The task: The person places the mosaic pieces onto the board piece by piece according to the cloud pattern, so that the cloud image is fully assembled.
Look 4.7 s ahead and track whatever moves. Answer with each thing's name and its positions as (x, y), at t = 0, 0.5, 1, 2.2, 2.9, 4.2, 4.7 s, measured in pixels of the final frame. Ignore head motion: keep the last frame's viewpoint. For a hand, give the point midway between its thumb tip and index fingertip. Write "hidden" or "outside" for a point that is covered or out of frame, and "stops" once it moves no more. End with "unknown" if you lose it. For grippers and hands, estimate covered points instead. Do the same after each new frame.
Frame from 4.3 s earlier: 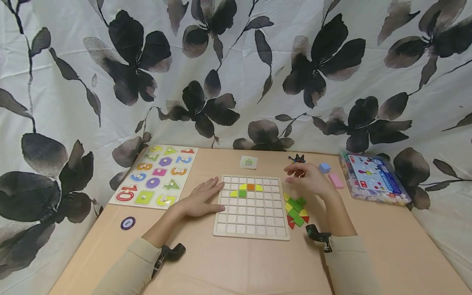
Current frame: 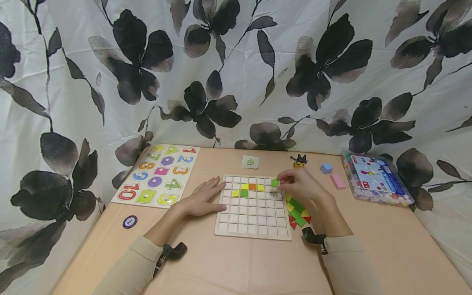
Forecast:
green square tile: (275, 184) (261, 188) (255, 190) (252, 194) stops
right hand: (276, 185) (262, 191) (255, 193) (253, 195) (267, 182) (287, 191) (291, 200)

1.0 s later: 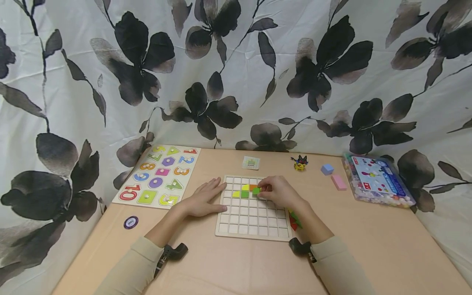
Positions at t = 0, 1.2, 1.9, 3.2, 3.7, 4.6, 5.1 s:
right hand: (256, 193) (253, 196) (268, 183) (287, 192) (292, 201) (295, 204) (299, 208)

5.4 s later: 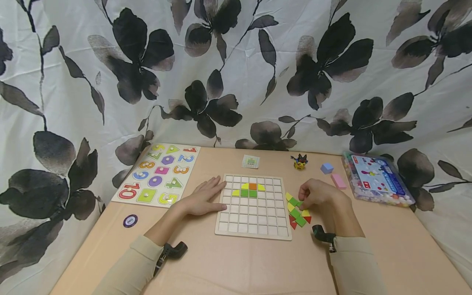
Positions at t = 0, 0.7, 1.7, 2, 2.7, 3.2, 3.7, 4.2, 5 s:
green square tile: (301, 206) (299, 203) (292, 186) (277, 188) (268, 189) (262, 192) stops
right hand: (299, 206) (299, 205) (293, 188) (278, 190) (267, 191) (262, 193) (261, 196) (260, 196) (266, 186)

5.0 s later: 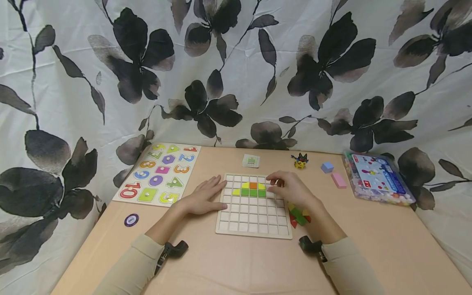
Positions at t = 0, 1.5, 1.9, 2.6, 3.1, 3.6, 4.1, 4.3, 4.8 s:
yellow triangle tile: (288, 192) (288, 192) (288, 191) (289, 191) (284, 185) (276, 187) (270, 192) stops
right hand: (266, 185) (286, 188) (286, 190) (289, 191) (283, 185) (274, 186) (268, 192) stops

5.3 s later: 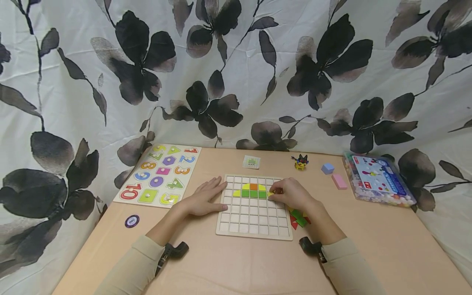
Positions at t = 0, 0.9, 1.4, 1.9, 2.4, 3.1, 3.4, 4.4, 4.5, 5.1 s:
yellow triangle tile: (307, 214) (307, 214) (307, 214) (307, 214) (306, 214) (308, 212) (309, 207) (303, 196) (301, 192) (282, 182)
right hand: (268, 198) (271, 191) (288, 189) (300, 200) (305, 216) (306, 215) (307, 210) (301, 200) (298, 196) (281, 183)

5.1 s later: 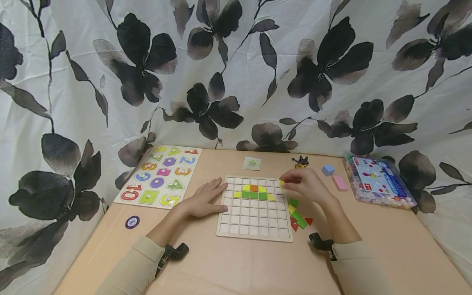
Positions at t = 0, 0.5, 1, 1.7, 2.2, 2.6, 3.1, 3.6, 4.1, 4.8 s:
yellow triangle tile: (282, 184) (268, 184) (255, 182) (240, 195) (238, 200) stops
right hand: (281, 184) (267, 183) (253, 182) (239, 193) (235, 199) (234, 200) (233, 202) (234, 204) (234, 197) (255, 180)

